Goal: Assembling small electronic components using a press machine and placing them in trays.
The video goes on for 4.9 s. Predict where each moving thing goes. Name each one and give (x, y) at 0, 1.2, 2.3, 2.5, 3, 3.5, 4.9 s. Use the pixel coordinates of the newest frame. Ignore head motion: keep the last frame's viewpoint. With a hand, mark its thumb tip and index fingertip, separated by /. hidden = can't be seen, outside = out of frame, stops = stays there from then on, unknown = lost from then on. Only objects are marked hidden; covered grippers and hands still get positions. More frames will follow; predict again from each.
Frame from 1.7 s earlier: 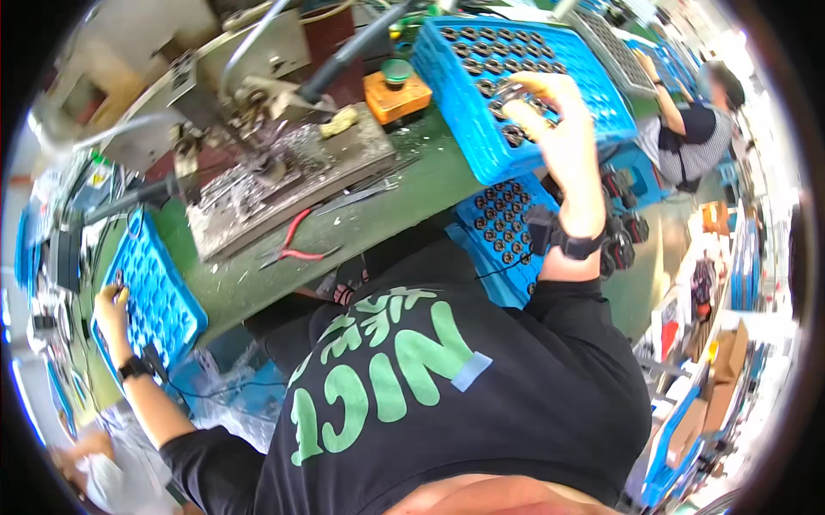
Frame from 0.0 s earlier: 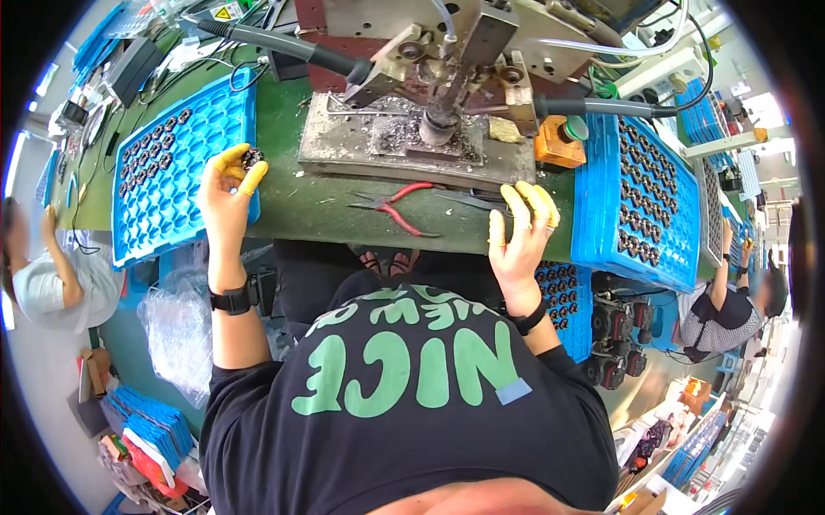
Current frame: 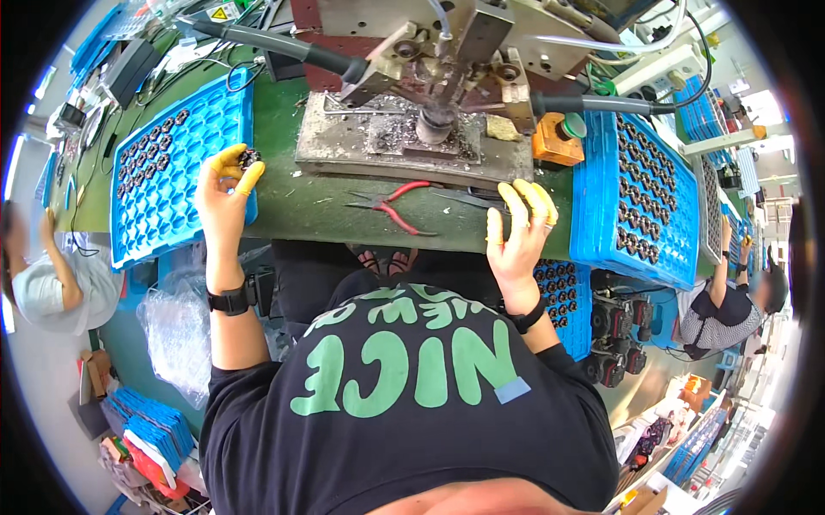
round black electronic component: (437, 116) (472, 116) (509, 193) (513, 204) (548, 152) (596, 191) (651, 251)
round black electronic component: (247, 158) (251, 153) (441, 110) (432, 109) (438, 114) stops
left hand: (259, 169)/(242, 150) (263, 162)/(248, 139) (453, 133)/(437, 92) (447, 134)/(433, 90) (208, 153)/(207, 133) (172, 159)/(162, 159) (217, 156)/(209, 137)
right hand: (494, 211)/(506, 187) (463, 138)/(485, 107) unknown

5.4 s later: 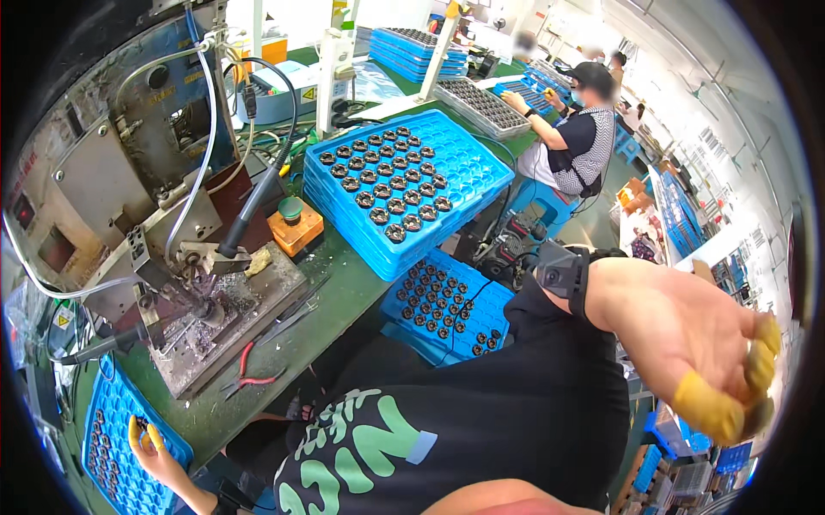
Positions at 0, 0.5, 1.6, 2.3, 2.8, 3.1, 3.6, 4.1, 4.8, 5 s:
round black electronic component: (206, 306) (206, 306) (206, 306) (203, 303) (280, 293) (305, 311) (298, 316) (219, 333) (271, 262) (293, 231)
round black electronic component: (143, 430) (146, 433) (139, 450) (164, 430) (200, 306) stops
left hand: (149, 430)/(133, 420) (154, 432)/(136, 423) (151, 452)/(128, 446) (177, 437)/(152, 427) (212, 312)/(186, 295) (222, 312)/(197, 293) (210, 325)/(194, 310) (201, 323)/(192, 309) (192, 324)/(184, 304) (156, 351)/(149, 340)
right hand: (708, 444)/(743, 385) (716, 445)/(736, 412) (248, 316)/(234, 282) (215, 319)/(206, 285) (288, 310)/(277, 281) (313, 324)/(303, 298) (304, 332)/(294, 304) (235, 346)/(209, 319) (259, 283)/(251, 251) (292, 243)/(286, 216)

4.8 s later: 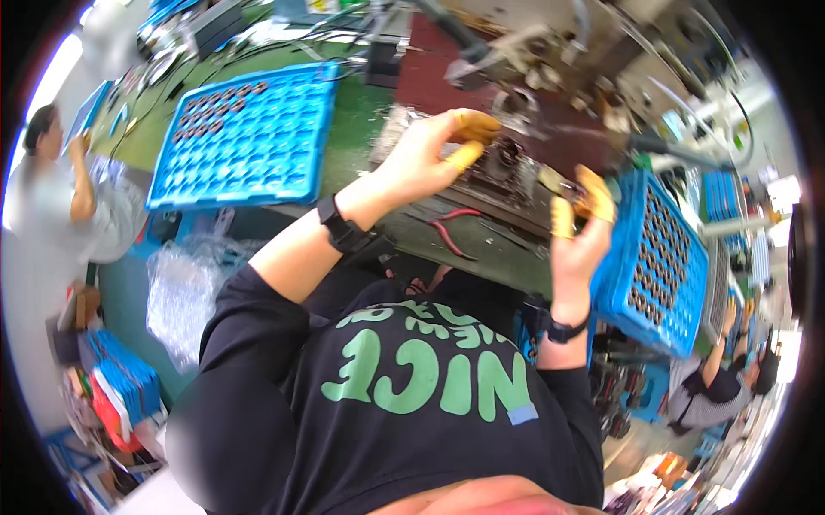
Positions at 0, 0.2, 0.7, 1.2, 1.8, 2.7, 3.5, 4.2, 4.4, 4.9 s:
round black electronic component: (580, 206) (593, 206) (620, 226) (685, 315) (682, 299) (690, 296) stops
round black electronic component: (509, 152) (509, 152) (509, 152) (509, 152) (509, 152) (509, 152) (509, 152) (561, 206) (551, 240) (536, 245)
round black electronic component: (259, 88) (259, 88) (260, 79) (256, 64) (289, 106) (291, 118) (321, 127) (493, 151) (509, 154) (510, 151)
left hand: (480, 147)/(495, 129) (412, 114)/(416, 101) (274, 87)/(260, 81) (259, 71)/(259, 56) (291, 117)/(287, 97) (292, 130)/(287, 109) (329, 137)/(316, 118) (493, 168)/(492, 129) (515, 172)/(513, 135) (520, 175)/(506, 127)
right hand: (554, 201)/(580, 181) (586, 210)/(607, 194) (612, 238)/(630, 220) (674, 316)/(686, 313) (676, 301)/(685, 298) (675, 308)/(685, 300) (518, 186)/(536, 161) (544, 216)/(571, 198) (533, 249)/(561, 232) (519, 254)/(547, 237)

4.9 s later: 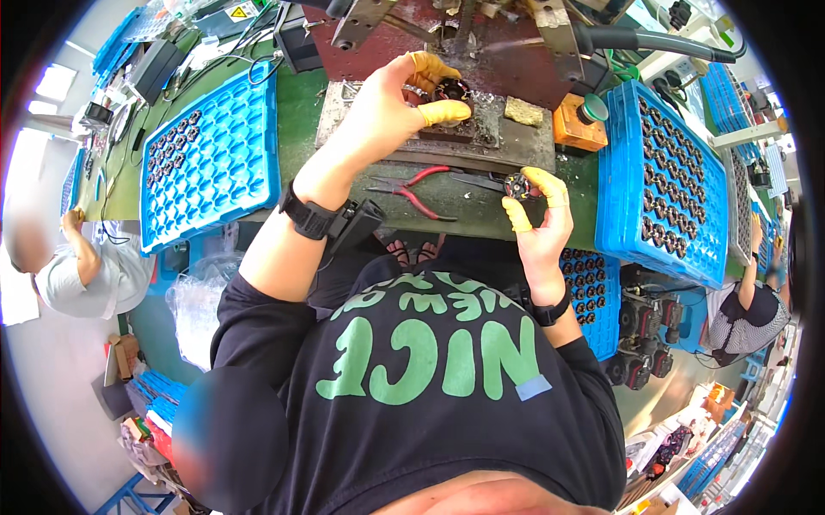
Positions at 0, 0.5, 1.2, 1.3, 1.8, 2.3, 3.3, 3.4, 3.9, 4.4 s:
round black electronic component: (517, 187) (514, 189) (590, 131) (592, 133) (716, 228) (697, 233) stops
round black electronic component: (192, 133) (192, 133) (194, 130) (194, 129) (192, 120) (199, 137) (275, 140) (276, 140) stops
left hand: (470, 115)/(443, 68) (469, 119)/(446, 68) (211, 129)/(206, 121) (198, 129)/(191, 123) (194, 125)/(189, 121) (197, 144)/(195, 127) (284, 150)/(270, 132) (286, 150)/(273, 133) (290, 150)/(276, 134) (294, 149)/(279, 132)
right hand: (503, 201)/(529, 175) (500, 202)/(526, 178) (584, 134)/(602, 118) (585, 137)/(603, 123) (709, 229)/(722, 227) (692, 237)/(707, 229) (534, 192)/(543, 171) (534, 193)/(541, 171) (538, 189)/(540, 172) (477, 125)/(481, 98)

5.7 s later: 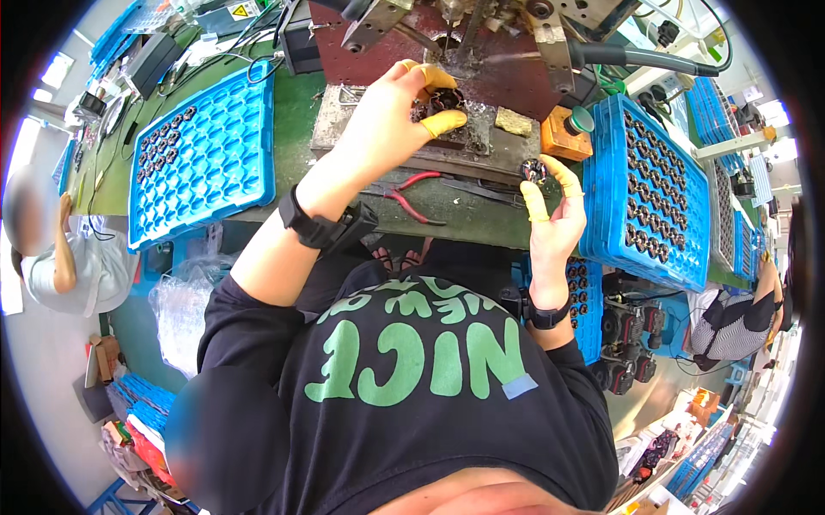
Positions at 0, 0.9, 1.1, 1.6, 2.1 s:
round black electronic component: (532, 171) (563, 142) (614, 179) (677, 262) (670, 256)
round black electronic component: (190, 113) (189, 112) (182, 110) (165, 105) (203, 141)
left hand: (459, 122)/(449, 83) (194, 118)/(185, 109) (196, 110)/(181, 111) (173, 101)/(170, 94) (205, 150)/(199, 130)
right hand: (522, 185)/(545, 162) (563, 154)/(579, 135) (611, 194)/(633, 171) (671, 268)/(681, 262) (673, 257)/(679, 249)

